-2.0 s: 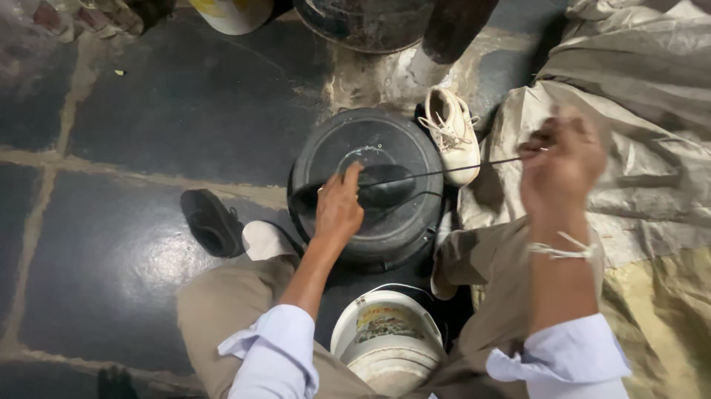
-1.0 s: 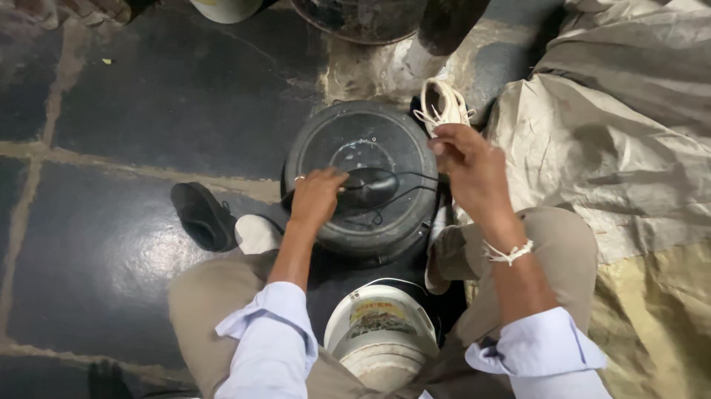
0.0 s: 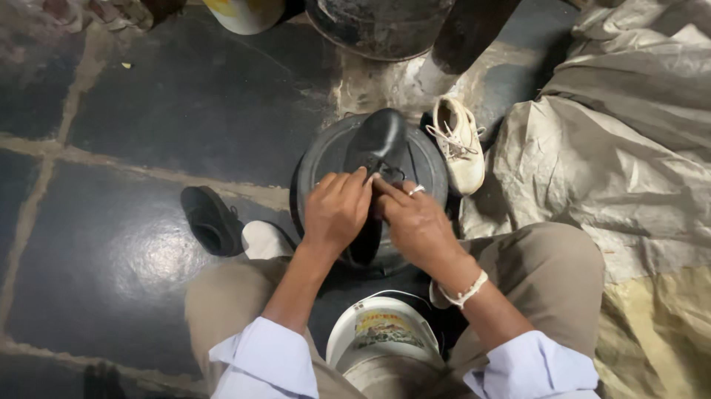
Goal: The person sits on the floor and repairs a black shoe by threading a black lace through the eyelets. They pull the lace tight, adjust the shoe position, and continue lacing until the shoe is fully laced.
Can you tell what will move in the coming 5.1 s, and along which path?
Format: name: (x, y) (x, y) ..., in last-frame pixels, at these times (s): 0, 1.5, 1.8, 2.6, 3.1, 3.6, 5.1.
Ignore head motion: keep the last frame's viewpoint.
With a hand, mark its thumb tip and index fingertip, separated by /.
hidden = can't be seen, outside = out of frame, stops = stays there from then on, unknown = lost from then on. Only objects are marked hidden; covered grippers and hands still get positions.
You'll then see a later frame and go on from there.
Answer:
black leather shoe: (374, 177) (384, 170) (383, 170) (386, 169) (387, 171) (397, 172) (404, 177)
black shoelace: (389, 174) (410, 170) (411, 170) (404, 160) (405, 160) (409, 167) (410, 170)
left hand: (369, 183)/(364, 174) (380, 176)/(374, 167) (378, 174)/(371, 165) (385, 178)/(378, 169) (388, 181)/(382, 173) (396, 185)/(389, 179) (393, 181)/(388, 176)
right hand: (391, 217)/(381, 209) (437, 167)/(435, 152) (436, 164)/(436, 156) (406, 172)/(418, 152) (399, 176)/(418, 152) (406, 176)/(429, 158) (407, 172)/(420, 170)

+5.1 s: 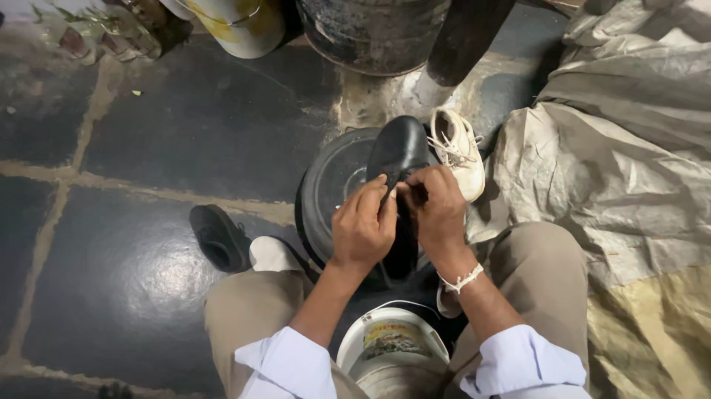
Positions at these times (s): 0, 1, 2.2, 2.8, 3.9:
black leather shoe: (400, 188) (384, 210) (375, 221) (368, 211) (355, 189)
black shoelace: (407, 182) (406, 225) (474, 189) (450, 187) (429, 208)
left hand: (389, 193)/(385, 188) (373, 208)/(374, 205) (361, 212)/(372, 204) (360, 215)/(360, 206) (348, 244)/(349, 234)
right hand: (404, 183)/(416, 181) (417, 205)/(401, 192) (614, 159)/(596, 154) (545, 146)/(543, 145) (487, 177)/(486, 173)

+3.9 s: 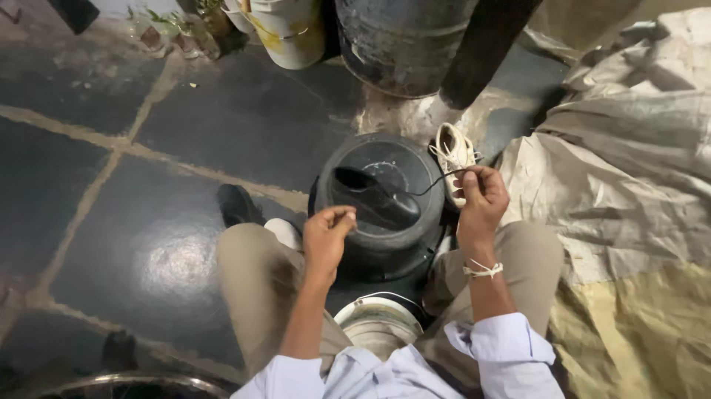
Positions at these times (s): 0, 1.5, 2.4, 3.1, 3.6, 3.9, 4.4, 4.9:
black shoelace: (422, 192) (395, 167) (379, 173) (377, 173) (376, 174) (377, 174) (379, 176) (359, 197)
left hand: (353, 215)/(355, 208) (387, 177)/(384, 167) (380, 180)/(376, 162) (386, 174)/(384, 165) (386, 173)/(382, 172) (387, 173)/(381, 178) (378, 184)/(371, 163) (366, 236)/(378, 210)
right hand: (469, 172)/(469, 170) (413, 162)/(413, 151) (391, 167)/(385, 160) (390, 167)/(380, 153) (386, 171)/(377, 160) (387, 170)/(380, 159) (394, 163)/(384, 164) (387, 166)/(378, 166)

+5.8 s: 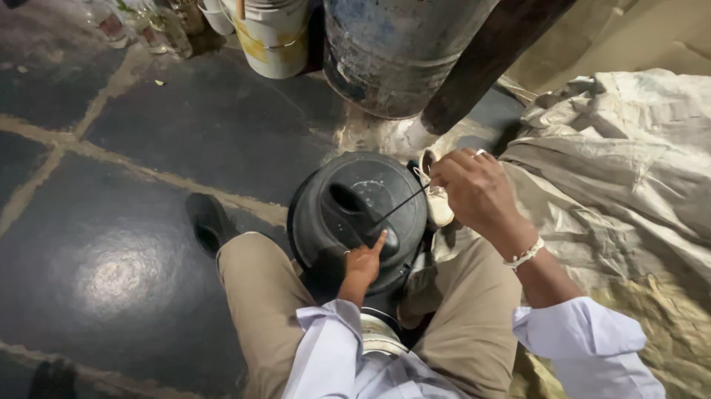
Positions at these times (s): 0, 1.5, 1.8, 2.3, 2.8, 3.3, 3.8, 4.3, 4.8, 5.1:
black leather shoe: (362, 219) (389, 208) (389, 208) (389, 208) (389, 208) (378, 208) (381, 208) (400, 191) (456, 198) (467, 209)
black shoelace: (398, 206) (430, 211) (406, 222) (407, 225) (400, 223) (405, 230) (407, 227) (409, 211) (419, 214) (419, 220)
left hand: (371, 258)/(384, 230) (375, 176)/(374, 172) (363, 181)/(363, 175) (385, 248)/(381, 244) (383, 250)/(378, 241) (361, 223)/(359, 198) (366, 221)/(364, 212) (380, 212)/(376, 202) (411, 215)/(412, 201) (412, 217)/(411, 201)
right hand: (438, 179)/(435, 177) (495, 195)/(492, 193) (442, 207)/(443, 196) (387, 243)/(384, 239) (417, 227)/(414, 231) (432, 228)/(435, 225) (424, 234)/(425, 231) (423, 227)/(426, 221) (424, 220)/(423, 210) (430, 222)/(424, 212)

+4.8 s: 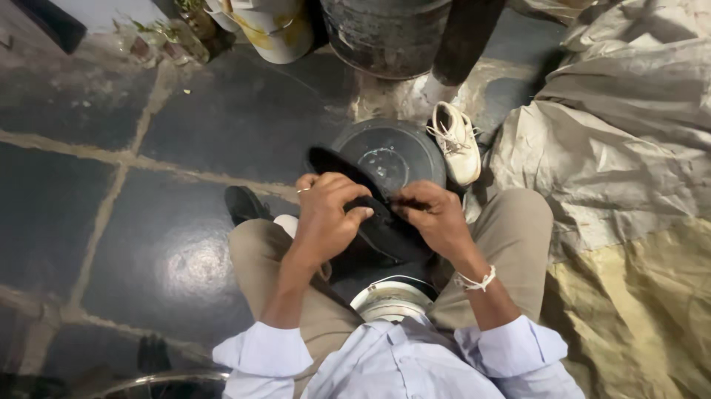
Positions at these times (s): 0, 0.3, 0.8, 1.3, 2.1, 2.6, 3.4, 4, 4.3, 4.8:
black leather shoe: (370, 211) (374, 223) (377, 245) (380, 247) (386, 252) (385, 244) (371, 223) (356, 208) (358, 208) (370, 208)
black shoelace: (393, 205) (389, 214) (386, 228) (387, 229) (391, 233) (392, 228) (399, 223) (391, 218) (388, 217) (381, 215)
left hand: (371, 213)/(369, 198) (367, 218)/(362, 202) (367, 220)/(364, 199) (370, 219)/(367, 200) (375, 227)/(373, 211) (373, 224)/(369, 206) (355, 216)/(363, 209) (361, 221)/(356, 220) (356, 214)/(348, 218) (378, 217)/(372, 215)
right hand: (399, 210)/(396, 200) (402, 214)/(393, 205) (394, 220)/(386, 215) (387, 225)/(384, 219) (398, 234)/(392, 228) (390, 227)/(388, 223) (413, 209)/(414, 203) (424, 220)/(428, 213) (424, 220)/(426, 215) (408, 220)/(407, 218)

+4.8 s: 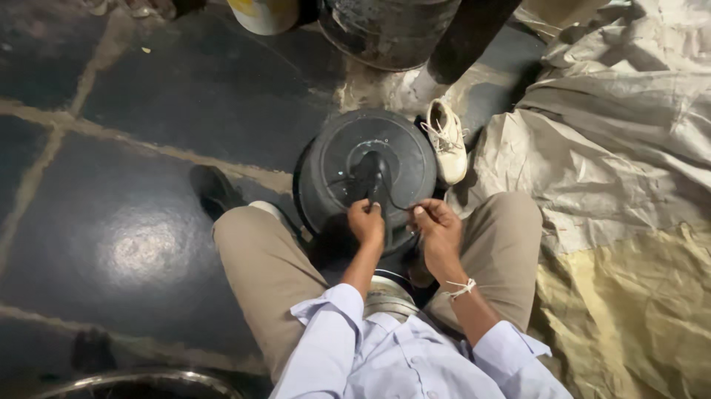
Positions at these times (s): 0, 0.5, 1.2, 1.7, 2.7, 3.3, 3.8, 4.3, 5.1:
black leather shoe: (369, 194) (376, 191) (384, 194) (384, 200) (392, 206) (387, 208) (391, 201) (385, 202) (385, 198)
black shoelace: (392, 201) (386, 184) (358, 165) (367, 179) (385, 177) (391, 180) (393, 184) (377, 184) (380, 183)
left hand: (376, 203)/(370, 201) (403, 205)/(406, 194) (340, 140)/(336, 138) (386, 190)/(385, 190) (408, 197)/(405, 197) (408, 194)/(407, 193) (404, 194)/(403, 194) (386, 195)/(386, 192) (386, 198)/(386, 196)
right hand: (419, 207)/(418, 205) (404, 210)/(405, 205) (391, 204)/(406, 191) (400, 203)/(400, 197) (415, 212)/(410, 207) (413, 214)/(408, 208) (411, 211)/(406, 203) (399, 220)/(394, 204) (404, 192)/(405, 187)

